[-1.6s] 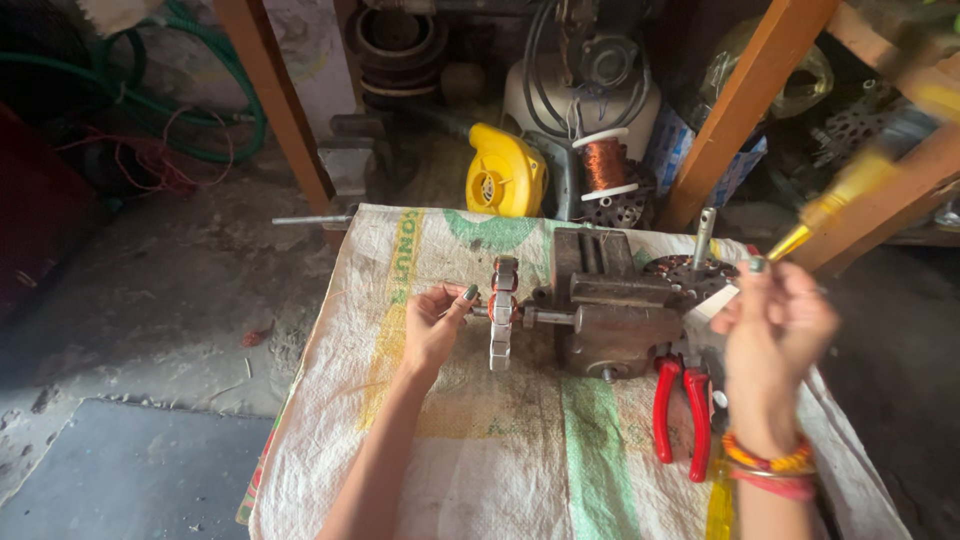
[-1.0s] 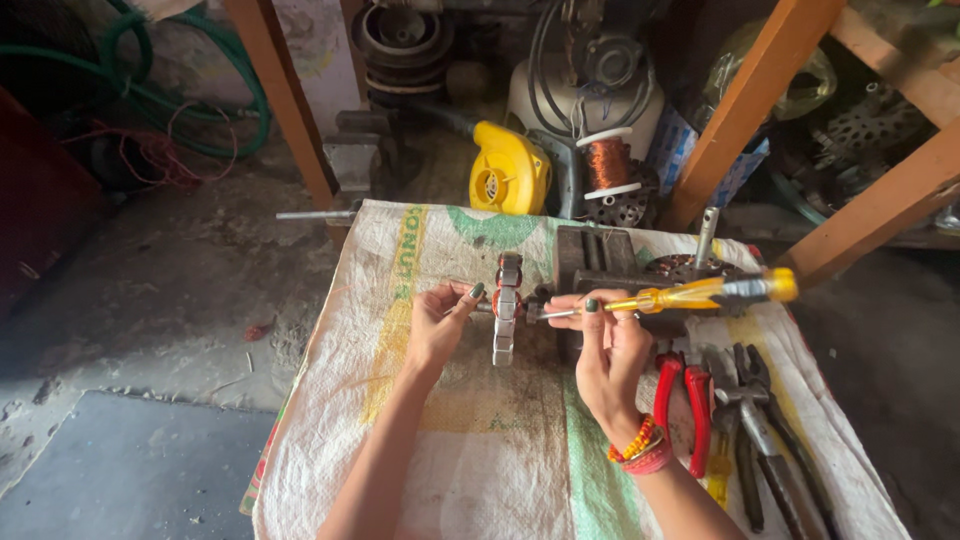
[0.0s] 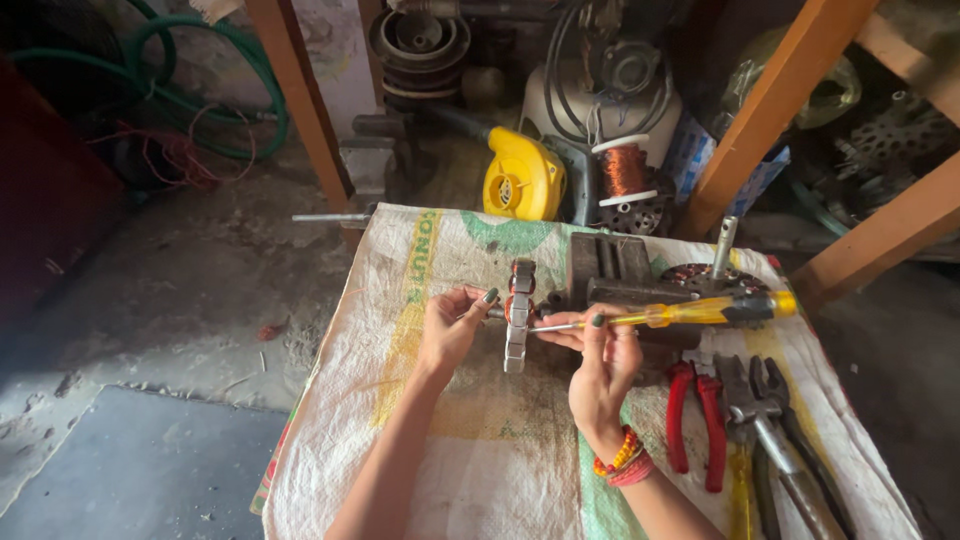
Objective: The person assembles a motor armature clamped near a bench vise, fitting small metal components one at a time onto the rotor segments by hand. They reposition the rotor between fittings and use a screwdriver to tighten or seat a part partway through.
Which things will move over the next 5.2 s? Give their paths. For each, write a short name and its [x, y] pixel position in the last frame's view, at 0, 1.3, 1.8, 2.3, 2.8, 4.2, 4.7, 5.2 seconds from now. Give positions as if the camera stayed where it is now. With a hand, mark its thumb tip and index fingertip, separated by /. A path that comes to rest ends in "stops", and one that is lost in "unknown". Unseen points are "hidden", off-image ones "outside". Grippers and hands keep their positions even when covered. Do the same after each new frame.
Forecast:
yellow-handled screwdriver: [667, 315] [659, 346] [618, 340] [620, 334] [672, 345] [733, 293] [686, 371] [686, 371]
left hand: [488, 300]/[490, 304] [488, 298]/[492, 304] [488, 298]/[490, 304] [489, 299]/[492, 303] [493, 298]/[495, 305] [492, 304]/[493, 308] [491, 304]/[494, 312] [470, 284]/[480, 287]
right hand: [598, 315]/[584, 314] [586, 331]/[570, 325] [551, 331]/[534, 329] [560, 328]/[537, 342] [606, 329]/[578, 327] [722, 313]/[739, 291] [665, 310]/[664, 286] [525, 319]/[524, 292]

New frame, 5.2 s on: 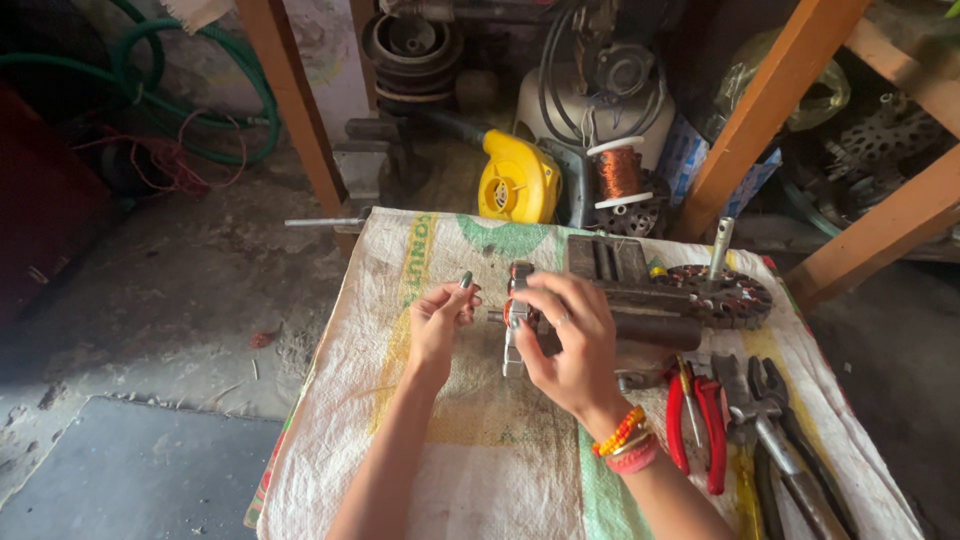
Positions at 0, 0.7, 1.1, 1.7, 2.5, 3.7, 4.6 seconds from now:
thin copper wire strand: [473, 287] [480, 285] [500, 293] [494, 302] [505, 327] [500, 331] [490, 311]
left hand: [466, 288]/[476, 291] [461, 291]/[478, 289] [466, 306]/[497, 302] [470, 297]/[486, 302] [494, 333]/[503, 344] [489, 335]/[496, 345] [473, 312]/[481, 328]
right hand: [523, 323]/[522, 295] [505, 288]/[504, 276] [516, 283]/[511, 272] [518, 278]/[519, 268] [524, 280]/[521, 267] [544, 317]/[538, 301] [539, 331]/[538, 316]

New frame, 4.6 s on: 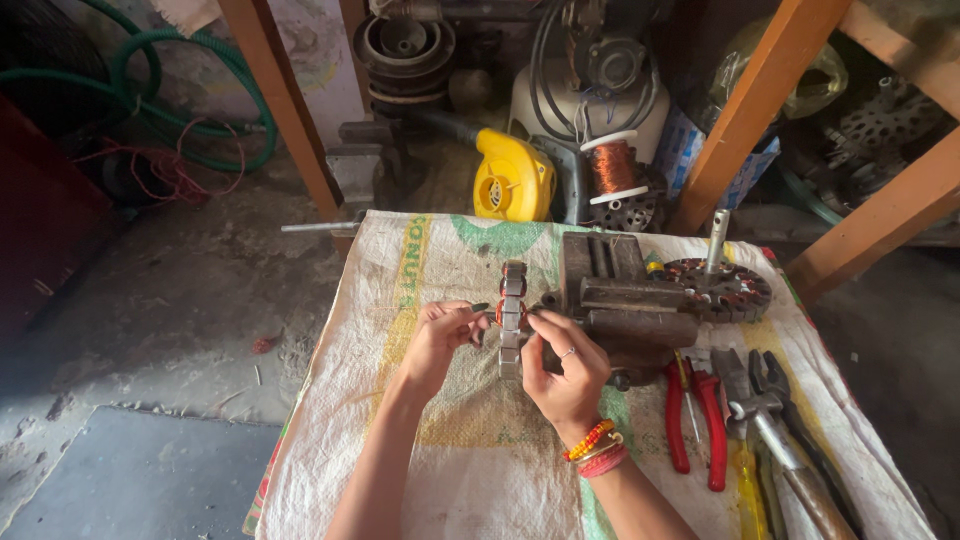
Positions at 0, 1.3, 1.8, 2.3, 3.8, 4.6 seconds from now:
segmented motor armature with copper coils: [511, 318] [512, 304] [510, 300] [510, 298] [511, 316] [511, 319]
thin copper wire strand: [489, 310] [403, 292] [396, 144] [512, 258] [504, 315] [497, 306]
left hand: [472, 312]/[481, 328] [278, 274]/[313, 279] outside [502, 275]/[511, 256] [491, 320]/[494, 312] [489, 308]/[486, 325]
right hand: [537, 330]/[535, 314] [500, 336]/[490, 306] [506, 330]/[493, 298] [506, 327]/[496, 293] [523, 324]/[514, 276] [536, 324]/[524, 285]

